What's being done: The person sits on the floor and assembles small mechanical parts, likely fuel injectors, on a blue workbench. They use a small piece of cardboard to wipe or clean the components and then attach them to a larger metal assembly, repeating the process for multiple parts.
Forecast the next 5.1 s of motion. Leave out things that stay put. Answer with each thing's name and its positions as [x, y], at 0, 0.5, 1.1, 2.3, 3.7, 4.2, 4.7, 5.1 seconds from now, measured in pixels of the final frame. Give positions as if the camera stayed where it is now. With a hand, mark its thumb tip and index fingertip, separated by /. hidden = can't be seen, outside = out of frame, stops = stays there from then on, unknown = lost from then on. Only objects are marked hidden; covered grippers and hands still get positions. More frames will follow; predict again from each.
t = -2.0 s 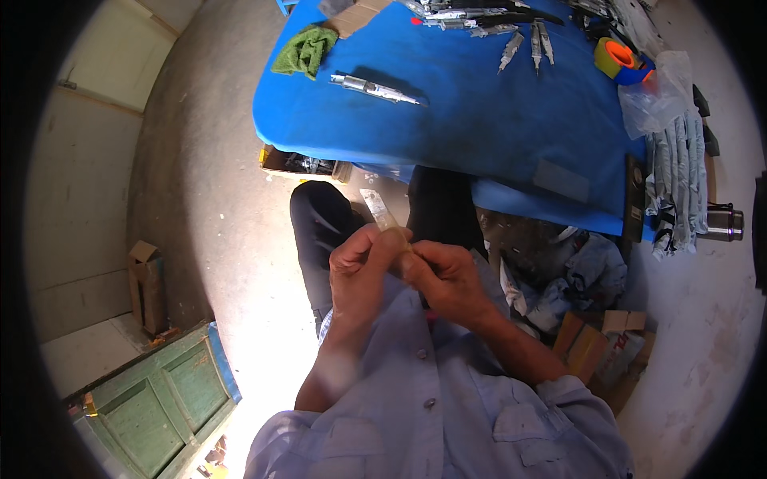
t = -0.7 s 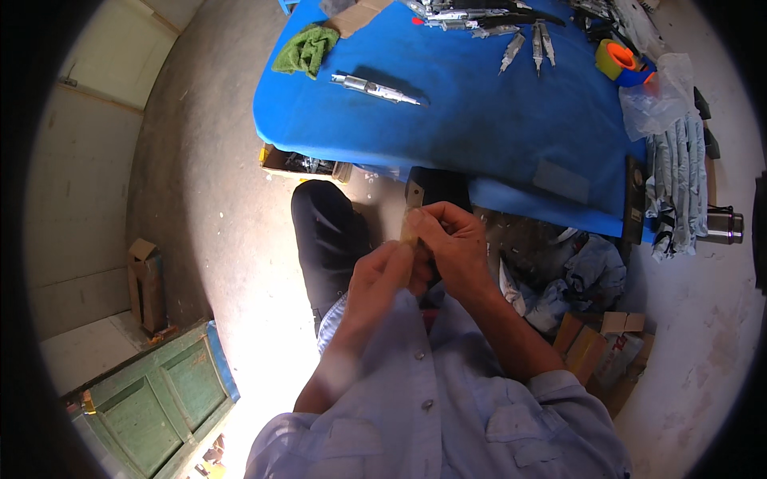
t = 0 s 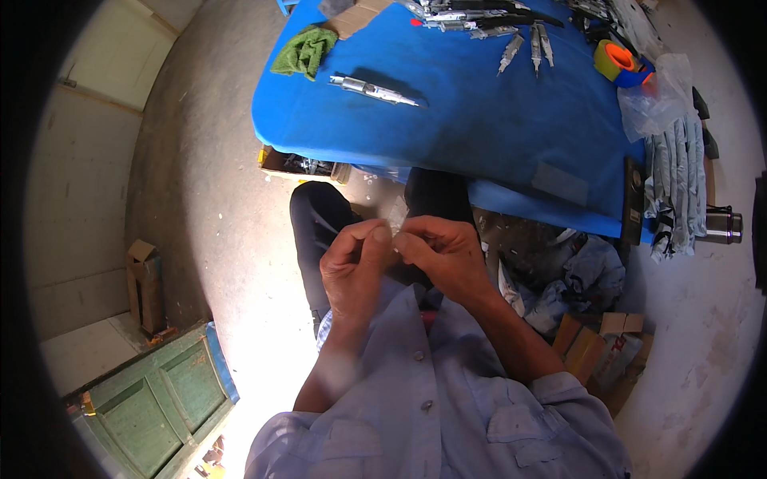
flat blade with tan taped handle: [394, 236] [406, 220] [406, 220] [403, 231] [397, 228] [394, 255] [395, 259] [398, 262]
left hand: [381, 235]/[382, 226] [401, 243]/[392, 226] [400, 247]/[390, 228] [389, 247]/[385, 236] [387, 239]/[392, 239] [386, 236]/[385, 234] [376, 233]/[380, 236] [383, 240]/[387, 237]
right hand: [399, 240]/[394, 235] [405, 230]/[400, 233] [405, 229]/[401, 238] [420, 211]/[413, 225] [400, 233]/[396, 233] [400, 238]/[398, 236] stops

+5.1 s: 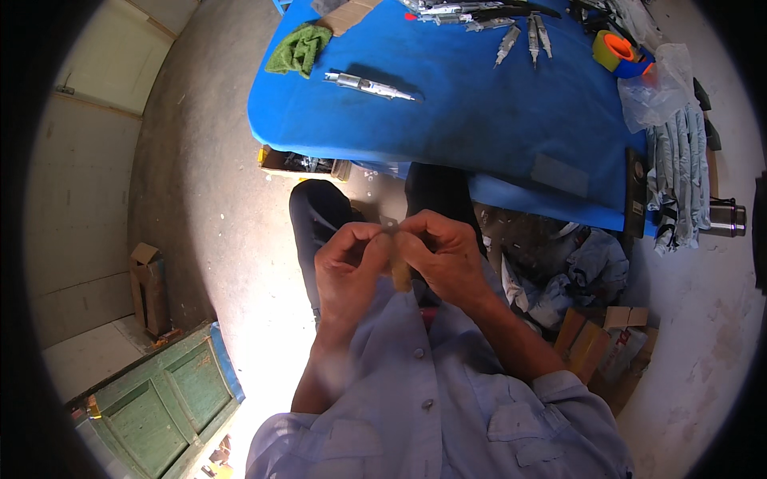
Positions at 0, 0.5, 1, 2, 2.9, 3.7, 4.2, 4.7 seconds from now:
flat blade with tan taped handle: [397, 259] [398, 254] [393, 225] [293, 104] [359, 85] [344, 86] stops
left hand: [381, 236]/[384, 234] [376, 233]/[384, 236] [382, 233]/[394, 231] [299, 118]/[287, 103] [348, 90]/[349, 90] [336, 90]/[339, 91] stops
right hand: [398, 240]/[396, 236] [399, 236]/[398, 233] [411, 222]/[400, 220] [419, 115]/[421, 92] [393, 106]/[400, 94] stops

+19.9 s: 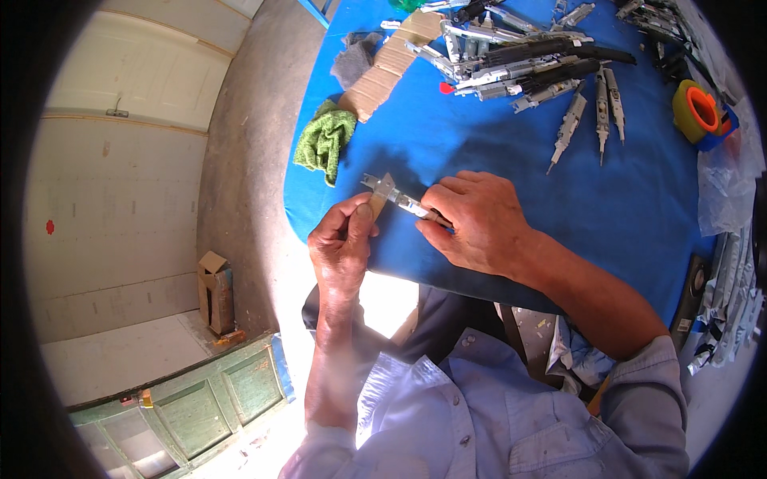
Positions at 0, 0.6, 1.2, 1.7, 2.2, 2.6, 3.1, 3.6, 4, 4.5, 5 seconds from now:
flat blade with tan taped handle: [380, 198] [378, 197] [374, 195] [376, 199] [370, 197] [377, 200] [369, 195] [389, 208] stops
left hand: [364, 207]/[369, 197] [364, 206]/[366, 196] [362, 206]/[365, 195] [362, 208]/[363, 198] [360, 208]/[362, 198] [363, 209]/[364, 198] [359, 208]/[362, 199] [376, 220]/[376, 210] [385, 219]/[383, 210] stops

